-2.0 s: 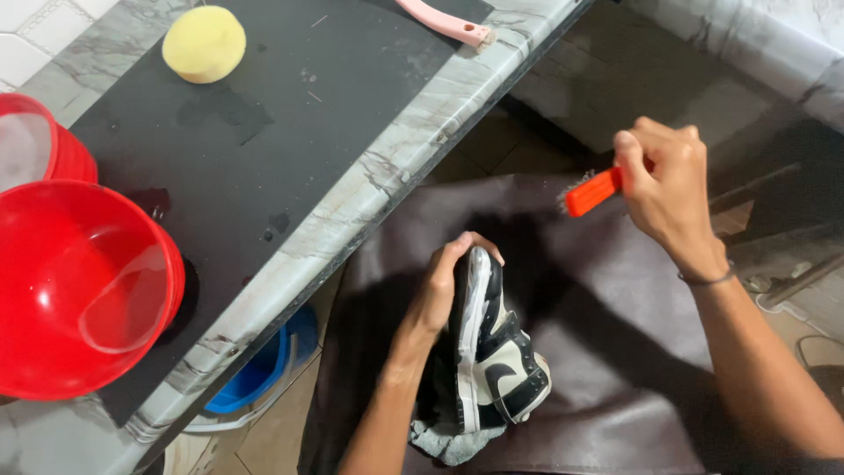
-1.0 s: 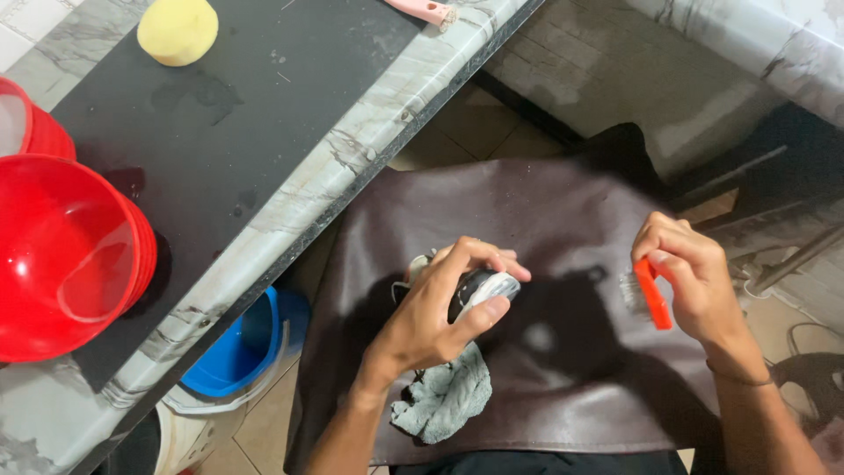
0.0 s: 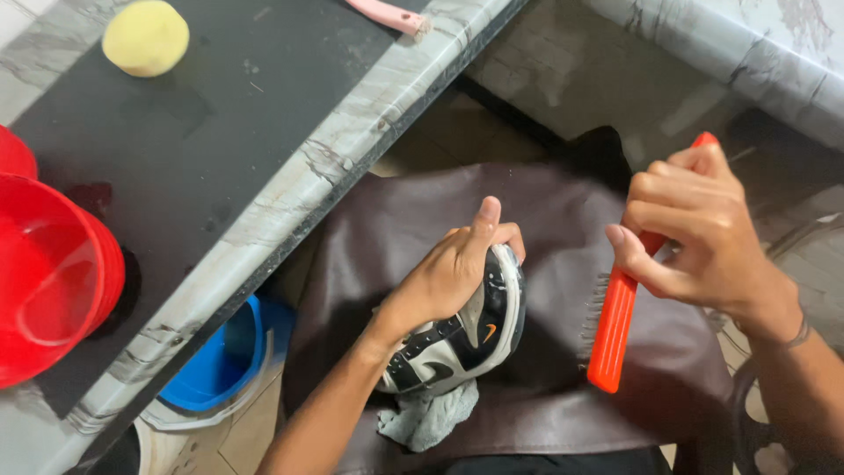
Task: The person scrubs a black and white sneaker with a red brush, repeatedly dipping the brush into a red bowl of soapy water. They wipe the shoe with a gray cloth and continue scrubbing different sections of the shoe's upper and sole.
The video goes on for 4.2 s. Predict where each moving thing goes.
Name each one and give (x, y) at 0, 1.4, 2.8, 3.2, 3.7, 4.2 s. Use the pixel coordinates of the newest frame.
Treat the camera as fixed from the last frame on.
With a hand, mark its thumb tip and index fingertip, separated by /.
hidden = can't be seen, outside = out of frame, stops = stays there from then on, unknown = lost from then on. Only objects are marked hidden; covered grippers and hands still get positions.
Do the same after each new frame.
black and white sneaker: (459, 332) (451, 365) (432, 371) (427, 356) (421, 349) (420, 344)
red scrub brush: (638, 264) (503, 192) (489, 275) (478, 226) (463, 215) (466, 199)
left hand: (489, 208)/(509, 264) (475, 254)/(489, 278) (451, 235)/(474, 285) (431, 223)/(469, 275) (415, 220)/(455, 263) (412, 211)/(446, 252)
right hand: (607, 226)/(643, 253) (466, 210)/(504, 223) (453, 251)/(476, 259) (444, 224)/(480, 229) (431, 229)/(463, 231) (439, 209)/(461, 221)

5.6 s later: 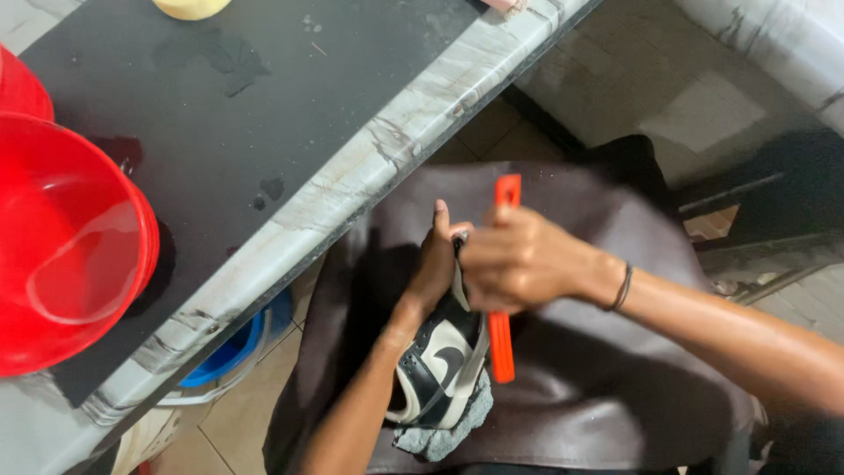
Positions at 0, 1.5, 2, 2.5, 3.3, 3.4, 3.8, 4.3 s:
black and white sneaker: (442, 350) (457, 363) (458, 367) (457, 362) (458, 363) (461, 359) (456, 364) (463, 359)
red scrub brush: (502, 277) (537, 290) (539, 272) (541, 247) (548, 318) (568, 219) (550, 295) hidden
left hand: (444, 207)/(482, 253) (470, 221)/(501, 278) (478, 223)/(519, 275) (471, 228)/(504, 272) (474, 222)/(504, 284) (470, 221)/(501, 277) (474, 217)/(502, 264) (461, 212)/(499, 286)
right hand: (470, 268)/(495, 265) (493, 272)/(523, 273) (495, 253)/(520, 253) (496, 243)/(529, 241) (492, 285)/(516, 281) (512, 216)/(540, 234) (498, 254)/(527, 263) unknown

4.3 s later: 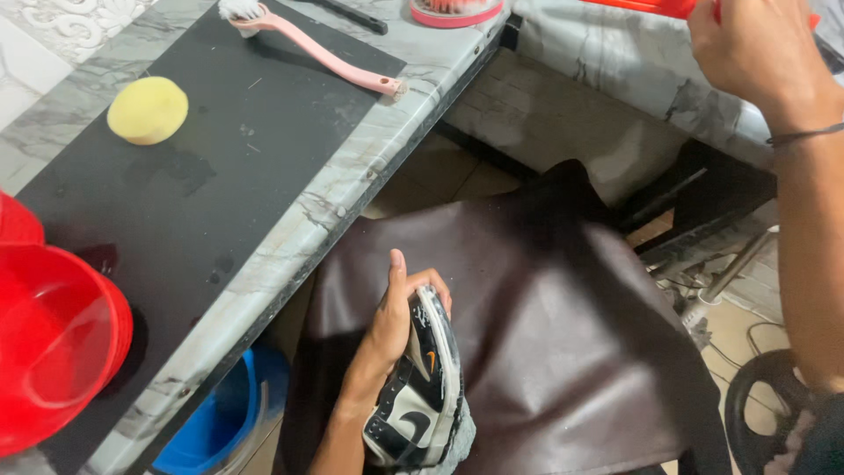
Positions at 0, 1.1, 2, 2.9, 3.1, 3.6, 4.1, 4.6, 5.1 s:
black and white sneaker: (419, 385) (422, 403) (397, 397) (418, 406) (400, 398) (391, 400) (402, 413) (388, 360) (415, 379)
gray cloth: (458, 442) (395, 323) (427, 376) (447, 349) (448, 379) (426, 355) (407, 337) (435, 374) (485, 334)
left hand: (395, 254)/(445, 313) (336, 301)/(402, 314) (328, 321)/(406, 314) (461, 398)/(395, 333) (412, 390)/(404, 339) (358, 397)/(370, 326) (387, 391)/(373, 310) (337, 339)/(368, 284) (385, 309)/(435, 320)

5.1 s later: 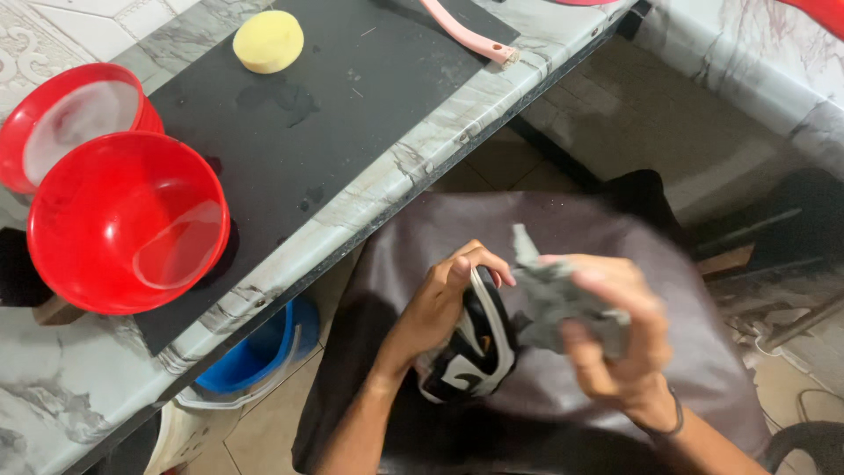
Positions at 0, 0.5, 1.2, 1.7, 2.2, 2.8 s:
black and white sneaker: (472, 336) (484, 345) (500, 348) (510, 353) (492, 320) (520, 290)
gray cloth: (561, 303) (558, 303) (495, 255) (508, 253) (539, 351) (642, 400)
left hand: (461, 262)/(498, 289) (448, 266)/(488, 261) (438, 231)/(499, 231) (431, 231)/(507, 232) (472, 252)/(501, 233) (441, 245)/(408, 203)
right hand: (558, 319)/(566, 278) (571, 320)/(563, 300) (491, 302)/(473, 282) (495, 307)/(483, 303) (569, 395)/(532, 400) (662, 333)/(587, 280)

